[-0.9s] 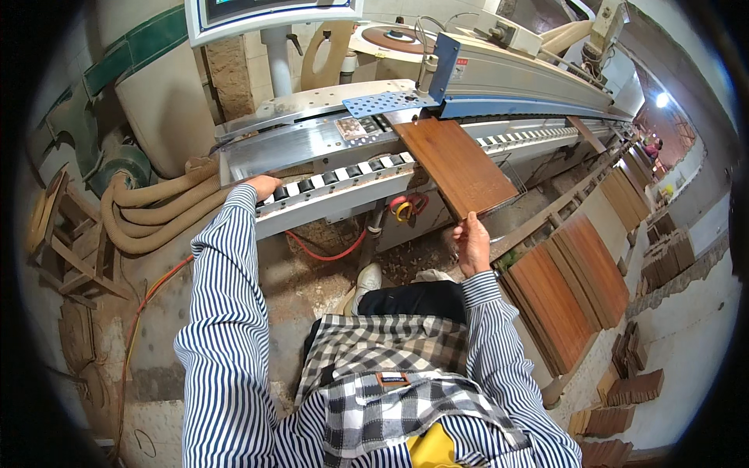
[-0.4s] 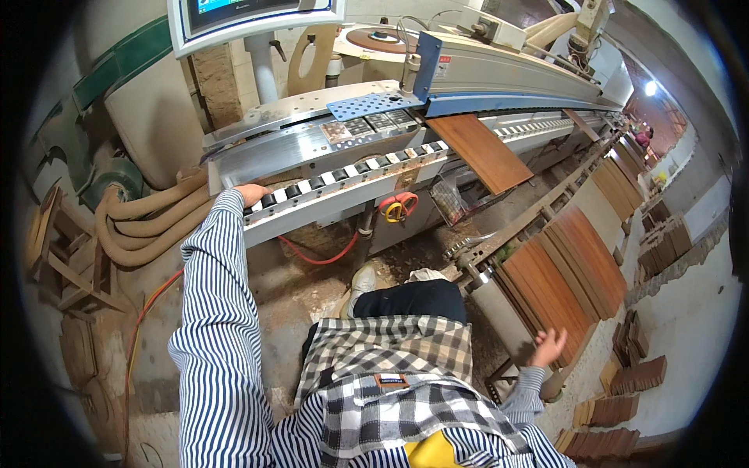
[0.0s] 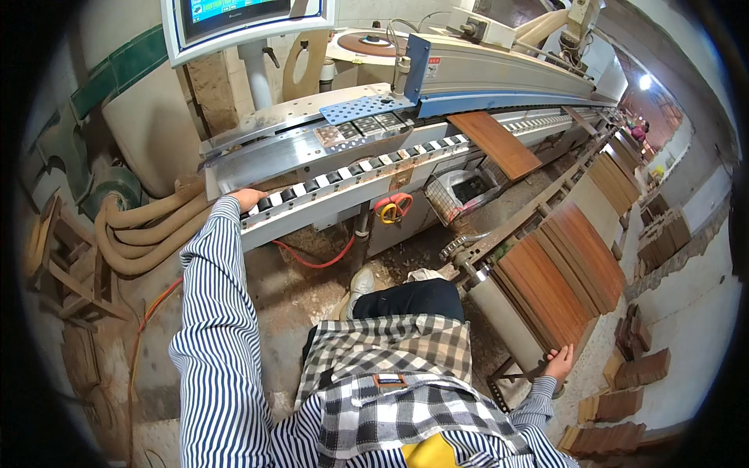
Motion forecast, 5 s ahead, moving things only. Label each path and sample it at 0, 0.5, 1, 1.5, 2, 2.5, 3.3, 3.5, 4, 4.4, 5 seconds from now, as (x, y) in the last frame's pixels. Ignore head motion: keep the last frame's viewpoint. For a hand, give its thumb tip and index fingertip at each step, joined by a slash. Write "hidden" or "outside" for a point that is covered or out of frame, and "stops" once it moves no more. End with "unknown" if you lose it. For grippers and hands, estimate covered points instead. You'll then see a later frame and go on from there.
brown wood-grain panel: (547, 288) (547, 289) (530, 287) (431, 217) (345, 185) (363, 176) (547, 129) stops
brown wood-grain panel: hidden hidden hidden (546, 295) (546, 295) (546, 295) (546, 295) (546, 295) (544, 294) (531, 296) (470, 223)
right hand: (567, 347)/(569, 344) (562, 353)/(563, 351) (520, 342)/(519, 336) (468, 301)/(460, 284) (355, 264)/(350, 256) (377, 252)/(372, 250) (484, 232)/(478, 231) (545, 312)/(555, 310) (565, 353)/(568, 353) (525, 350)/(516, 350) (495, 303)/(492, 293)

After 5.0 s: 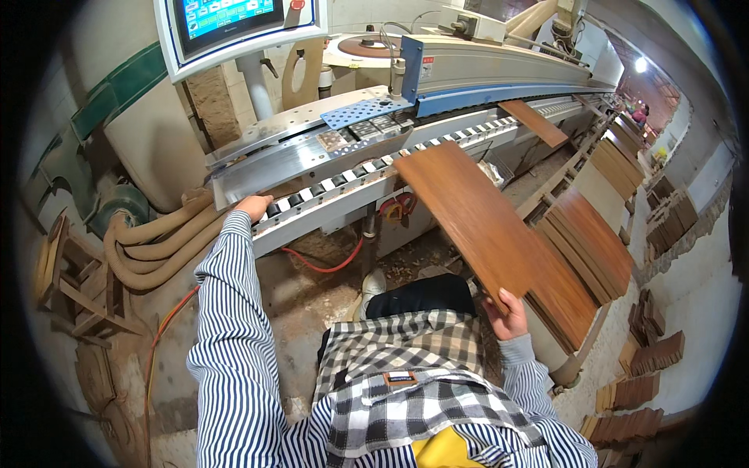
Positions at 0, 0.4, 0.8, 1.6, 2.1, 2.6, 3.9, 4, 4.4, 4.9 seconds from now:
brown wood-grain panel: (470, 215) (378, 187) (350, 182) (409, 163) (543, 115) stops
brown wood-grain panel: (561, 292) (561, 292) (561, 292) (561, 292) (561, 292) (550, 284) (455, 212) (426, 199) (359, 181) (370, 173)
right hand: (503, 292)/(500, 283) (407, 248)/(398, 247) (359, 245)/(353, 256) (422, 207)/(414, 214) (501, 232)/(490, 235) (579, 336)/(580, 337) (493, 286)/(489, 278) (466, 271)/(460, 265) (371, 255)/(357, 259) (383, 246)/(371, 252)

